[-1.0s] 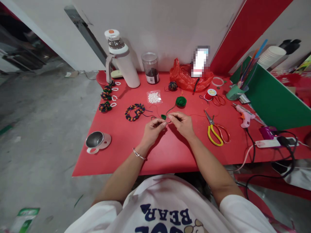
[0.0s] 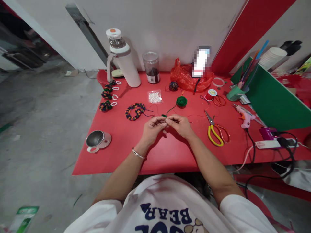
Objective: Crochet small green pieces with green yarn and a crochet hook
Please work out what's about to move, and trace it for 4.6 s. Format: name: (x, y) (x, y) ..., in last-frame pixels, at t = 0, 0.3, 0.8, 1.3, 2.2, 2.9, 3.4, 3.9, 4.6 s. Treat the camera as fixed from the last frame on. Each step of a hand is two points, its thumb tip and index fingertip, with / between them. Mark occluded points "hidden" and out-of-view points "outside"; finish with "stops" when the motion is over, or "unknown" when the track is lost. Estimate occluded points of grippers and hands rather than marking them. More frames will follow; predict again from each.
left hand: (169, 124)/(166, 119) (166, 122)/(164, 119) (165, 118)/(163, 126) (163, 123)/(162, 124) (162, 122)/(163, 121) (163, 120)/(163, 119) (166, 122)/(167, 117) stops

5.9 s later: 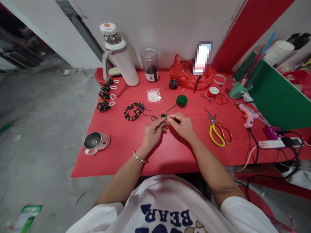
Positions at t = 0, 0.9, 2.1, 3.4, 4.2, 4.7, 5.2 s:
left hand: (164, 123)/(169, 119) (164, 123)/(168, 119) (166, 123)/(168, 119) (162, 121)/(162, 122) stops
right hand: (169, 118)/(166, 120) (168, 118)/(165, 120) (169, 118)/(166, 120) (163, 124)/(163, 125) stops

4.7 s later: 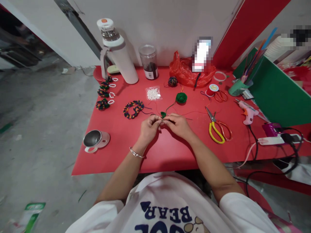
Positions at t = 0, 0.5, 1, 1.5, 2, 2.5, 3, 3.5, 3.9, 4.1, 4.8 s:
left hand: (163, 121)/(162, 123) (162, 120)/(162, 122) (166, 120)/(166, 122) (168, 121)/(167, 122) (168, 121)/(168, 123) (168, 121)/(167, 124) (168, 122)/(168, 123) (169, 122)/(170, 124) (161, 118)/(164, 118) (162, 119)/(165, 119) (159, 119)/(161, 122)

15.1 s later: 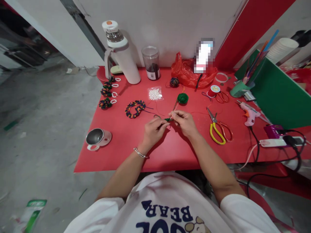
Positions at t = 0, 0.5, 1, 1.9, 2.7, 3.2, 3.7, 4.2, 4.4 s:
small green crocheted piece: (168, 120) (167, 120) (159, 116) (157, 114) (157, 116) stops
left hand: (169, 123)/(168, 127) (167, 123)/(168, 118) (162, 118)/(158, 117) (158, 116)/(155, 115) (158, 116)/(152, 119) (158, 118)/(156, 115) stops
right hand: (170, 112)/(169, 115) (175, 108)/(174, 112) (176, 108)/(173, 106) (171, 114)/(167, 114) stops

